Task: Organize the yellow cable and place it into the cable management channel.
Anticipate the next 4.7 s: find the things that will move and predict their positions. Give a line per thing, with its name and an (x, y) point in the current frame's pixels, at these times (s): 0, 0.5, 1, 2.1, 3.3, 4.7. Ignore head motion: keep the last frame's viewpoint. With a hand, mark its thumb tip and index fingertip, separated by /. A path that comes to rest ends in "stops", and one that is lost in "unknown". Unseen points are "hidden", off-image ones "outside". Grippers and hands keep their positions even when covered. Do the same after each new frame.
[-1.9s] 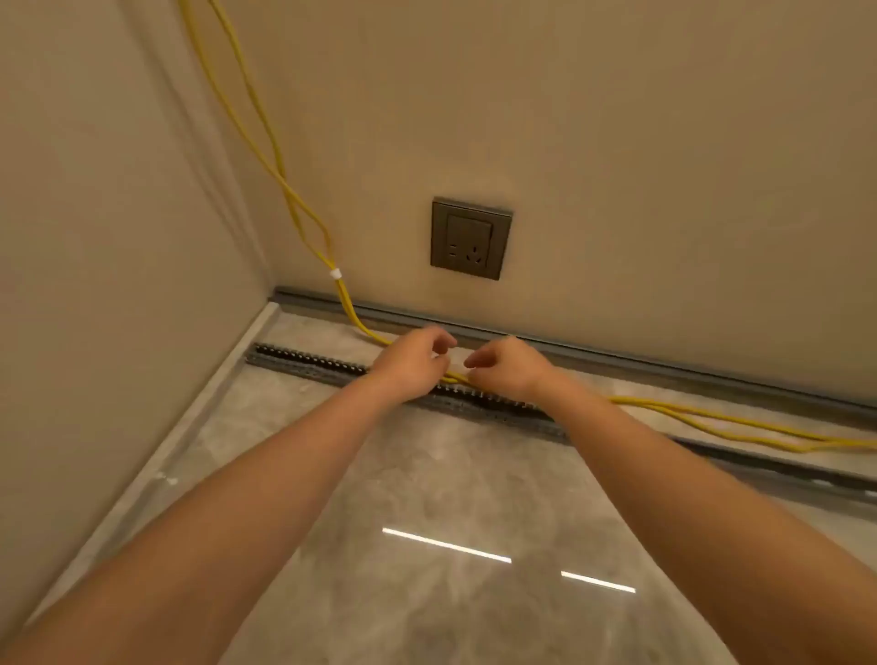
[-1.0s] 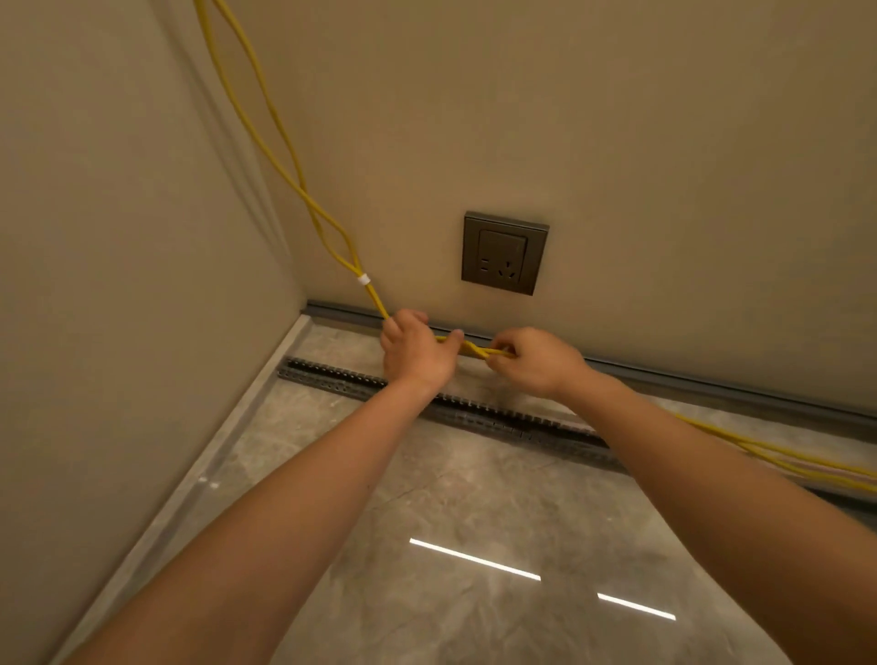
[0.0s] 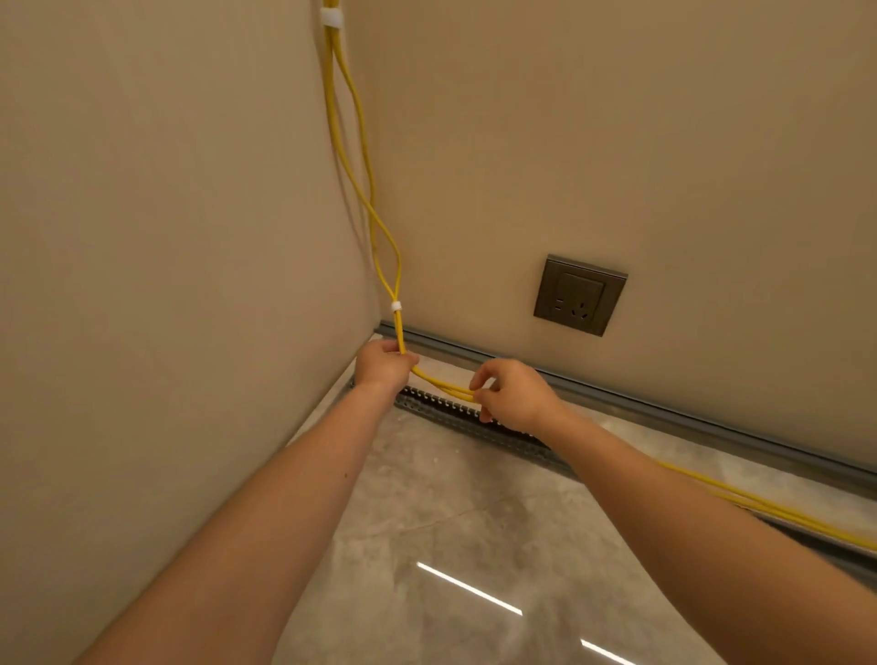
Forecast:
yellow cable: (445, 387) (421, 397) (430, 408) (450, 419) (505, 433) (525, 442)
left hand: (415, 356)/(410, 353) (389, 366)/(379, 355) (399, 380)/(388, 380) (390, 387)/(394, 380) (498, 421)/(500, 420) (503, 419)/(494, 426)
right hand: (475, 389)/(469, 387) (452, 396)/(444, 400) (469, 411)/(458, 410) (482, 425)/(484, 426) (514, 436)/(511, 424) (557, 440)/(546, 443)

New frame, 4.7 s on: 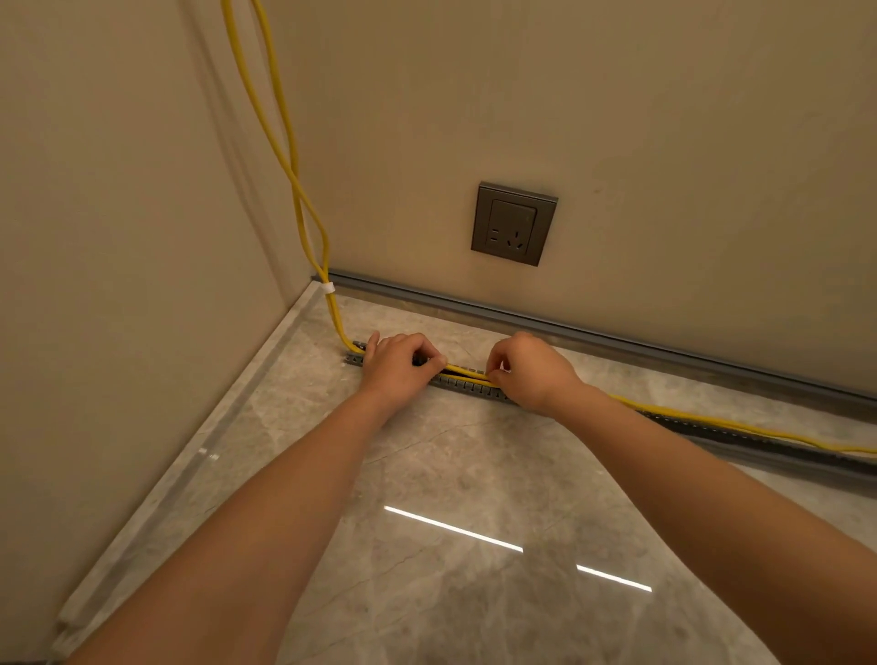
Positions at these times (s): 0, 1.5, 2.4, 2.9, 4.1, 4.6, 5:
yellow cable: (469, 374) (529, 388) (572, 400) (579, 399) (642, 420) (656, 420) (691, 426)
left hand: (446, 355)/(438, 363) (507, 385)/(507, 375) (576, 392)/(571, 388) (577, 394)/(574, 386) (653, 427)/(651, 407) (663, 420)/(651, 410) (662, 418)/(651, 411)
right hand: (499, 370)/(489, 374) (553, 392)/(573, 395) (591, 388)/(588, 377) (593, 390)/(598, 384) (664, 418)/(657, 425) (677, 414)/(664, 399) (732, 419)/(738, 427)

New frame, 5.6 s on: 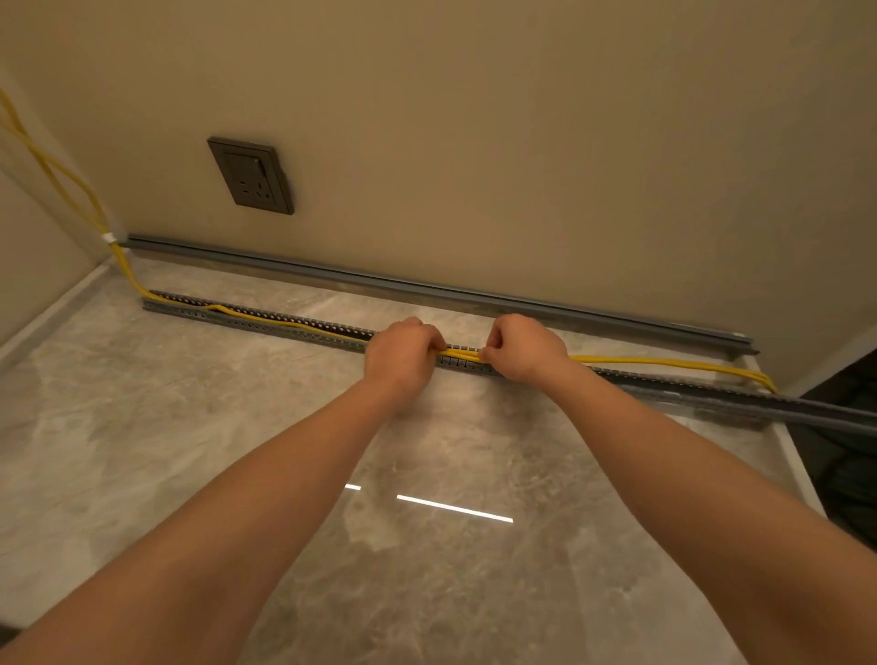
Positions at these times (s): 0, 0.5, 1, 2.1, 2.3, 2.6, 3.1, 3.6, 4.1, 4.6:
yellow cable: (463, 355) (481, 353) (500, 355) (442, 351) (442, 352) (450, 353) (473, 357) (505, 366) (537, 370) (540, 372)
left hand: (429, 343)/(442, 338) (488, 357)/(481, 346) (491, 362)/(482, 350) (526, 357)/(524, 354) (512, 357)/(515, 359) (507, 359)/(517, 357) (550, 367)/(552, 361) (600, 377)/(598, 376) (608, 377)/(609, 375) (606, 381)/(608, 378)
right hand: (483, 349)/(492, 355) (494, 353)/(497, 352) (525, 347)/(535, 352) (538, 358)/(536, 352) (546, 356)/(560, 354) (590, 356)/(610, 362) (620, 370)/(631, 369) (633, 373)/(624, 367) (682, 379)/(682, 376) (701, 386)/(716, 387)

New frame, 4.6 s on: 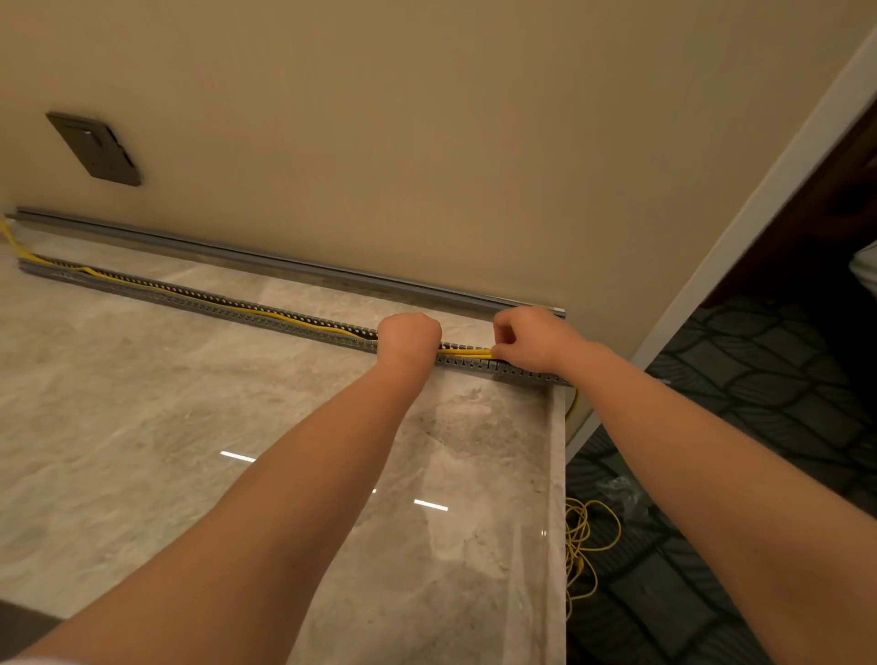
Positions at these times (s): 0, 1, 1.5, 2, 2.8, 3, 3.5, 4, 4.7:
yellow cable: (336, 332) (352, 336) (377, 340) (413, 343) (417, 338) (417, 337) (421, 336) (420, 339) (407, 338)
left hand: (407, 344)/(417, 343) (480, 354)/(487, 344) (489, 359)/(503, 344) (578, 380)/(576, 367) (573, 370)/(573, 363) (564, 363)/(565, 360) (561, 358)/(563, 356) (558, 358)/(561, 355) (557, 367)/(554, 358)
right hand: (493, 350)/(501, 351) (513, 352)/(535, 352) (581, 368)/(582, 371) (573, 378)/(587, 381) (621, 392)/(642, 387) (644, 386)/(630, 374) (648, 378)/(633, 375) (642, 363)/(629, 366) (570, 355)/(569, 363)

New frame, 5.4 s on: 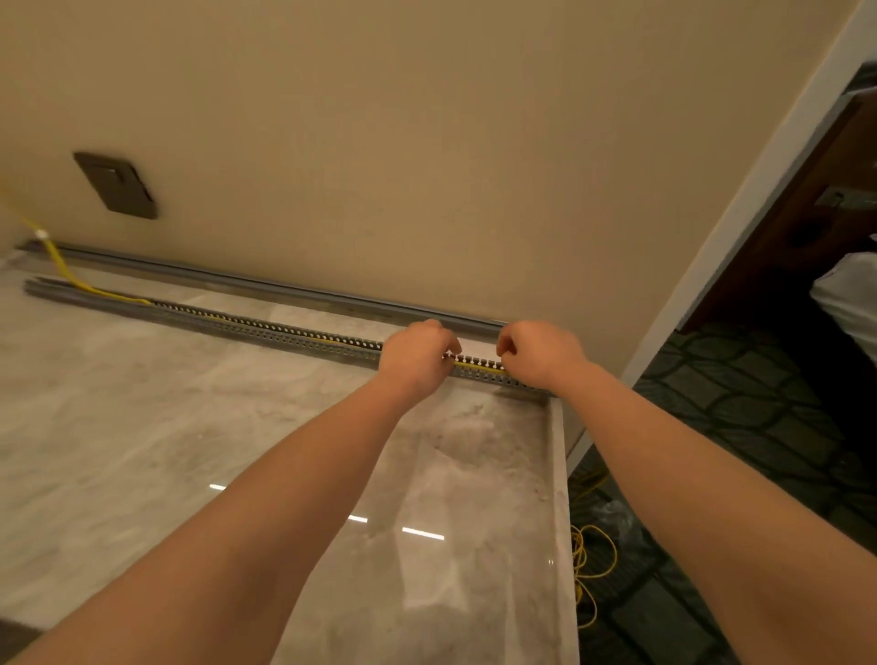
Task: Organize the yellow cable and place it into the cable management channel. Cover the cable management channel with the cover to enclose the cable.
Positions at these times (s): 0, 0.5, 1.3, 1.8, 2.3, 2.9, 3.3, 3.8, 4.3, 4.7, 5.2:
yellow cable: (329, 340) (265, 332) (14, 270) outside outside outside outside outside outside outside outside
gray slotted cable channel: (308, 341) (295, 341) (154, 304) (136, 301) (99, 294) (96, 292) (43, 282) (5, 272) (43, 276) stops
long gray channel cover: (295, 293) (295, 293) (295, 293) (295, 293) (295, 293) (295, 293) (295, 293) (295, 293) (295, 293) (296, 308) (287, 314)
left hand: (453, 355)/(459, 347) (302, 331)/(316, 325) (113, 303)/(124, 280) (95, 304)/(95, 277) (59, 295)/(54, 267) (28, 295)/(18, 266) (8, 298)/(10, 260) outside/(16, 257) outside/(16, 264) (2, 268)/(21, 260) outside/(12, 259)
right hand: (512, 351)/(498, 353) (365, 331)/(360, 322) (138, 310)/(141, 297) (126, 303)/(124, 286) (96, 298)/(96, 283) (88, 301)/(98, 288) (88, 297)/(102, 286) (41, 287)/(49, 284) (75, 270)/(83, 249) (105, 271)/(113, 259) (82, 270)/(79, 264)

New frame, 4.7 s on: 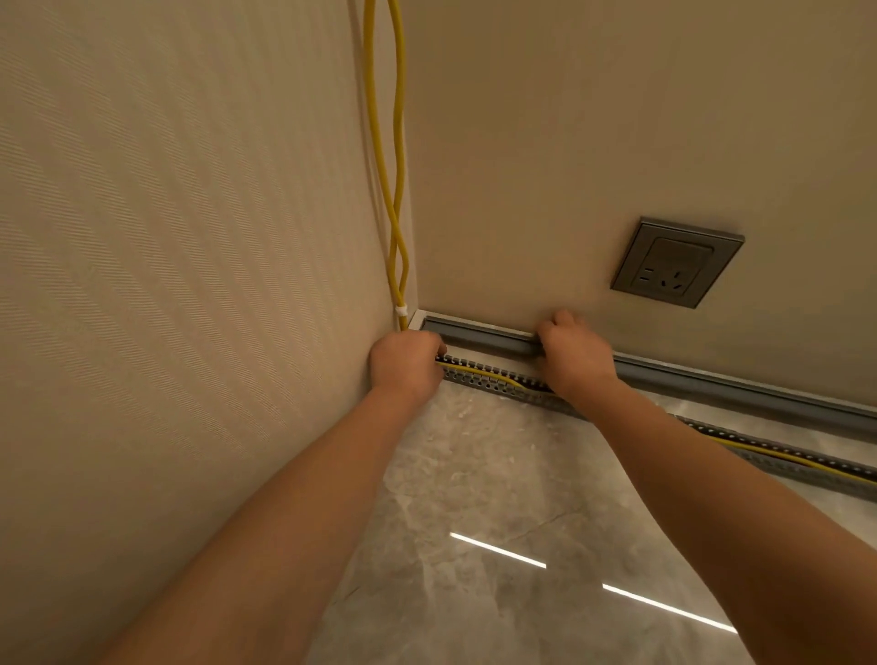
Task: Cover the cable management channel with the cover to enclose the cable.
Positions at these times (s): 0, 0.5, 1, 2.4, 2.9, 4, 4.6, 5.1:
yellow cable: (486, 374) (485, 374) (484, 375) (778, 436) stops
gray slotted cable channel: (685, 435) (697, 438) (719, 452) (686, 449) (663, 438) (695, 450) (821, 490) outside
long gray channel cover: (671, 380) (675, 393) (680, 413) (680, 421) (672, 416) (693, 421) (795, 443) (811, 442)
left hand: (436, 354)/(443, 340) (423, 353)/(439, 341) (419, 359)/(433, 325) (421, 363)/(427, 360) (420, 362)/(427, 361) (442, 371)/(451, 359) (575, 419)/(579, 398) (836, 509)/(829, 469)
right hand: (550, 358)/(548, 339) (534, 361)/(511, 346) (537, 372)/(521, 367) (496, 382)/(479, 362) (475, 373)/(469, 370) (515, 401)/(492, 364) (678, 445)/(655, 423) outside

